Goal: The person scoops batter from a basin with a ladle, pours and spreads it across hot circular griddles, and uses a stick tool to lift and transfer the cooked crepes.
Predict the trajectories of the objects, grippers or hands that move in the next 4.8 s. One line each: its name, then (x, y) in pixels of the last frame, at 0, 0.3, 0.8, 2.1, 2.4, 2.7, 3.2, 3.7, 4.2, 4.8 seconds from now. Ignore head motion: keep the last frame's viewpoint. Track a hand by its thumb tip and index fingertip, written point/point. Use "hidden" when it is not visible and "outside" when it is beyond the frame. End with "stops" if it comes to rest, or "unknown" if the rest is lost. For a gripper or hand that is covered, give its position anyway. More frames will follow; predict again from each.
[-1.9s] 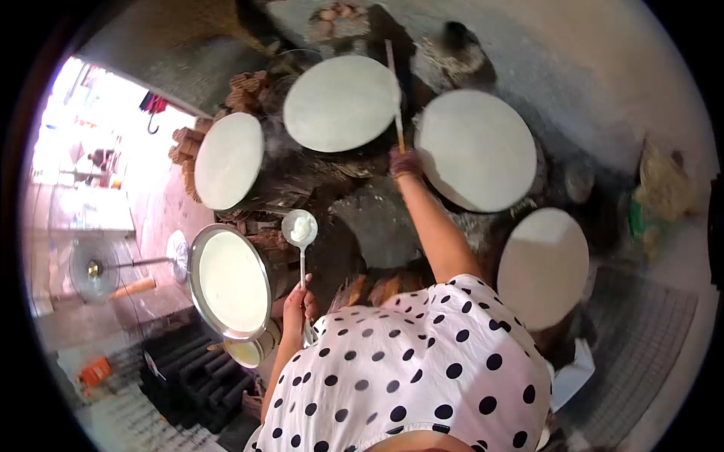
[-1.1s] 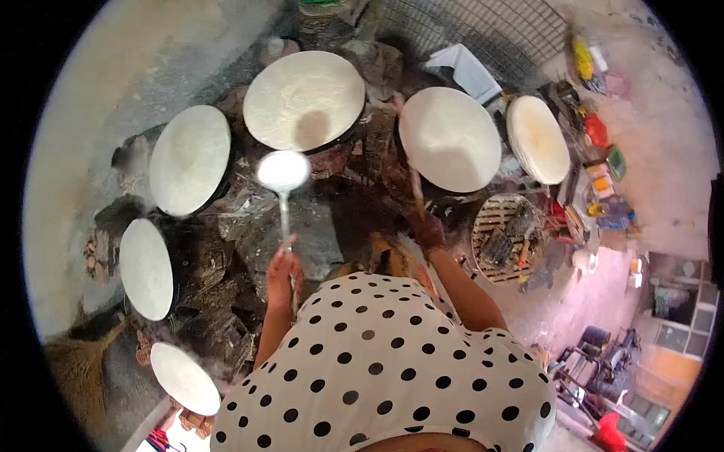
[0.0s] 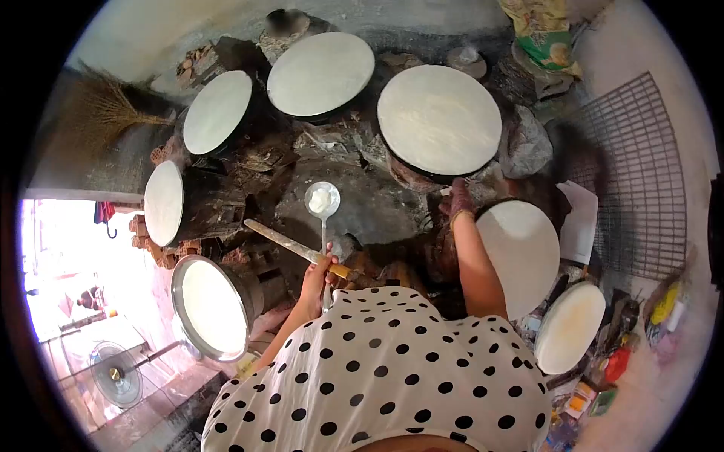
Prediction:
metal ladle: (324, 223) (291, 213) (281, 185) (329, 250) (313, 276) (313, 289) (311, 293) (312, 293) (290, 285) (256, 259)
long flat spreading stick: (303, 251) (276, 240) (261, 209) (312, 278) (304, 300) (305, 311) (303, 314) (306, 315) (284, 308) (253, 284)
left hand: (328, 255)/(332, 247) (298, 243)/(304, 236) (282, 212)/(289, 205) (333, 282)/(334, 274) (319, 300)/(318, 297) (318, 307)/(320, 308) (317, 310)/(318, 310) (318, 311)/(320, 309) (301, 305)/(303, 300) (268, 278)/(271, 272)
right hand: (456, 179)/(449, 186) (437, 171)/(436, 181) (358, 181)/(356, 188) (415, 289)/(420, 288) (421, 262)/(427, 260) (430, 244)/(436, 242) (436, 242)/(442, 239) (425, 247)/(432, 243) (388, 317)/(388, 311) (344, 214)/(347, 217)

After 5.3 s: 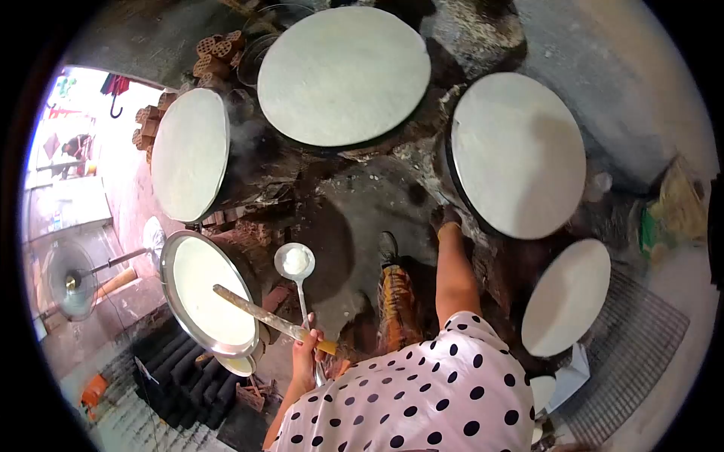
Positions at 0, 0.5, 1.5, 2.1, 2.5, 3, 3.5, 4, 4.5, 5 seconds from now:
metal ladle: (300, 289) (294, 272) (293, 285) (295, 291) (281, 288) (289, 326) (419, 366) (467, 369) (449, 368) (448, 369)
long flat spreading stick: (283, 325) (274, 307) (281, 319) (283, 324) (268, 320) (277, 294) (497, 382) (417, 374) (408, 396) (408, 397)
thin round crepe: (566, 297) (566, 297) (566, 297) (566, 297) (566, 297) (566, 297) (566, 297) (566, 297) (555, 280) (565, 299)
left hand: (314, 331)/(312, 317) (309, 311)/(308, 300) (306, 310)/(310, 308) (310, 315)/(312, 313) (298, 318)/(300, 308) (295, 372)/(309, 357) (365, 388)/(383, 375) (430, 398)/(439, 377) (430, 399)/(435, 383) (429, 401)/(434, 383)
right hand: (447, 204)/(440, 205) (452, 210)/(453, 206) (370, 164)/(374, 155) (392, 161)/(389, 154) (353, 263)/(355, 268) (340, 376)/(340, 361) (436, 415)/(435, 402) (475, 400)/(478, 387) (576, 332)/(574, 332) (590, 345)/(584, 344)

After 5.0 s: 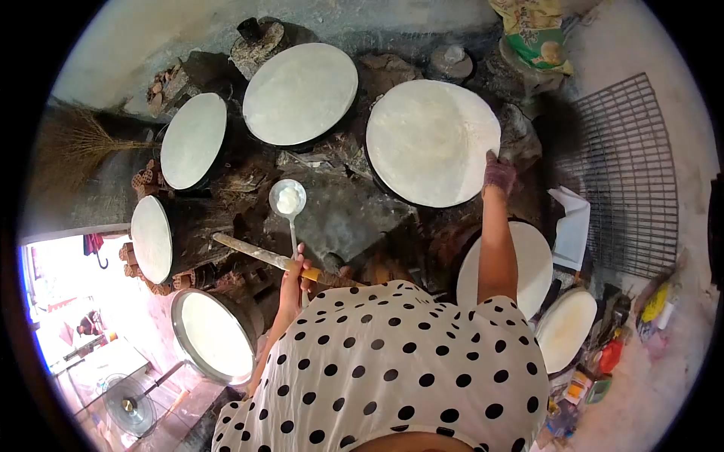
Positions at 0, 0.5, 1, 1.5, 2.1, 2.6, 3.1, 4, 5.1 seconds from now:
metal ladle: (292, 225) (278, 225) (295, 224) (366, 275) (378, 311) (237, 334) (208, 343) (133, 392) (253, 275)
long flat spreading stick: (278, 261) (263, 259) (276, 255) (341, 304) (358, 342) (225, 333) (215, 337) (148, 372) (313, 274)
thin round crepe: (433, 142) (438, 130) (456, 225) (592, 368) (565, 341) hidden hidden hidden (564, 333)
left hand: (298, 259)/(304, 248) (284, 255)/(290, 245) (289, 254)/(297, 255) (352, 302)/(362, 293) (367, 337)/(372, 327) (249, 352)/(253, 342) (217, 353)/(220, 349) (142, 397)/(139, 388) (250, 296)/(261, 282)
right hand: (491, 152)/(495, 159) (498, 141)/(511, 150) (500, 267)/(503, 259) (592, 361)/(595, 357) (536, 351)/(543, 348) (264, 353)/(266, 345) (220, 334)/(217, 328) (166, 376)/(156, 367) (335, 318)/(339, 308)

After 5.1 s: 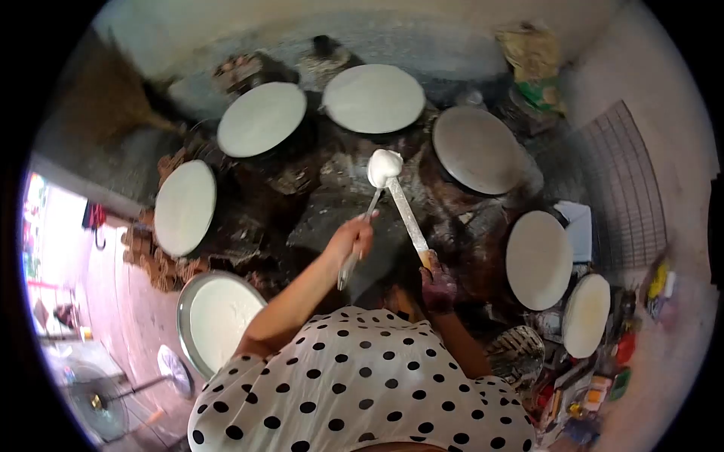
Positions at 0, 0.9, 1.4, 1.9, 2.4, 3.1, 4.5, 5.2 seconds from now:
metal ladle: (376, 198) (510, 144) (498, 66) (440, 101) (421, 107) (403, 136) (310, 189) (313, 203)
long flat spreading stick: (409, 224) (515, 186) (505, 180) (501, 167) (502, 154) (487, 129) (494, 137) (485, 141)
left hand: (368, 219)/(377, 210) (496, 151)/(498, 146) (480, 86)/(485, 74) (422, 115)/(425, 115) (406, 124)/(410, 128) (392, 160)/(396, 160) (313, 211)/(317, 222) (317, 224)/(323, 236)
right hand: (424, 269)/(431, 256) (510, 220)/(518, 215) (491, 188)/(493, 190) (484, 176)/(488, 181) (489, 169)/(496, 172) (490, 157)/(489, 158) (503, 160)/(505, 157) (510, 163)/(507, 154)

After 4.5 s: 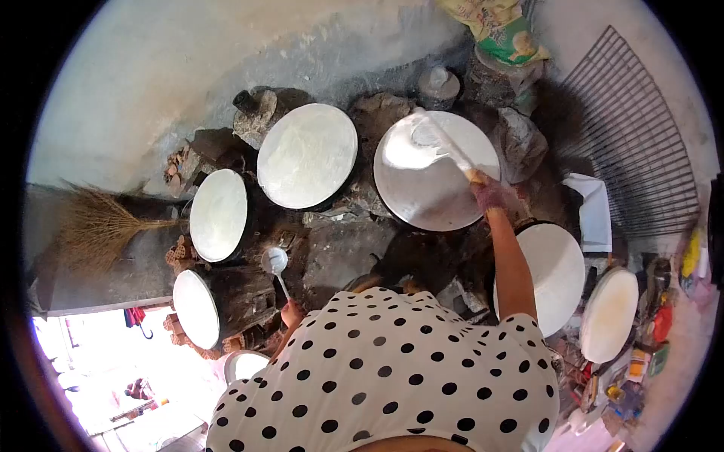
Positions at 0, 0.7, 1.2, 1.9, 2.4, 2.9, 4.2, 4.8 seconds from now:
metal ladle: (279, 277) (284, 294) (287, 293) (277, 287) (259, 291) (270, 285) (322, 245) (343, 258)
long flat spreading stick: (452, 151) (438, 168) (432, 166) (412, 198) (405, 213) (420, 223) (463, 177) (463, 204)
left hand: (289, 296)/(296, 304) (293, 312)/(302, 321) (295, 314)/(301, 320) (282, 309)/(285, 313) (266, 319)/(274, 319) (252, 313)/(249, 320) (319, 280)/(325, 283) (331, 292)/(340, 285)
right hand: (470, 181)/(474, 172) (477, 187)/(473, 173) (470, 189)/(467, 178) (397, 240)/(410, 237) (396, 246)/(393, 252) (413, 256)/(416, 261) (469, 229)/(471, 221) (450, 244)/(458, 228)

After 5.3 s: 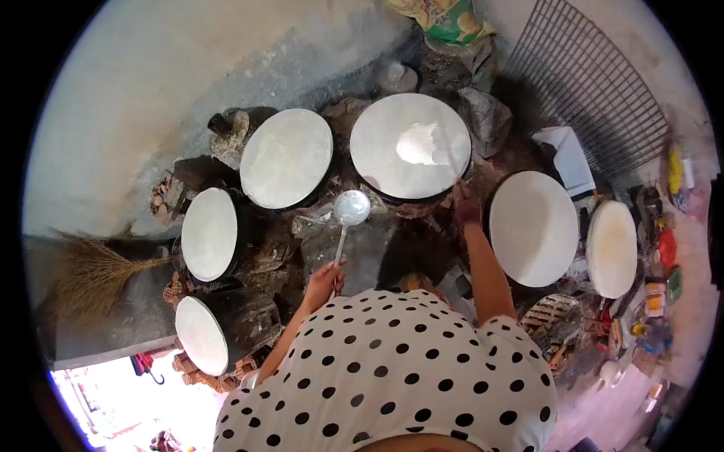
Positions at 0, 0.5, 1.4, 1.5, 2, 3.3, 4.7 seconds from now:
metal ladle: (344, 233) (379, 171) (328, 191) (339, 188) (364, 151) (257, 301) (215, 396)
long flat spreading stick: (450, 156) (433, 179) (437, 190) (399, 227) (412, 176) (343, 259) (167, 322)
left hand: (338, 267)/(346, 262) (382, 189)/(384, 200) (325, 215)/(334, 212) (335, 195)/(343, 195) (367, 158)/(369, 163) (257, 321)/(266, 308) (224, 408)/(226, 399)
right hand: (447, 197)/(451, 181) (435, 223)/(438, 215) (435, 250)/(441, 236) (431, 261)/(436, 249) (442, 223)/(446, 208) (369, 289)/(378, 279) (180, 306)/(180, 300)

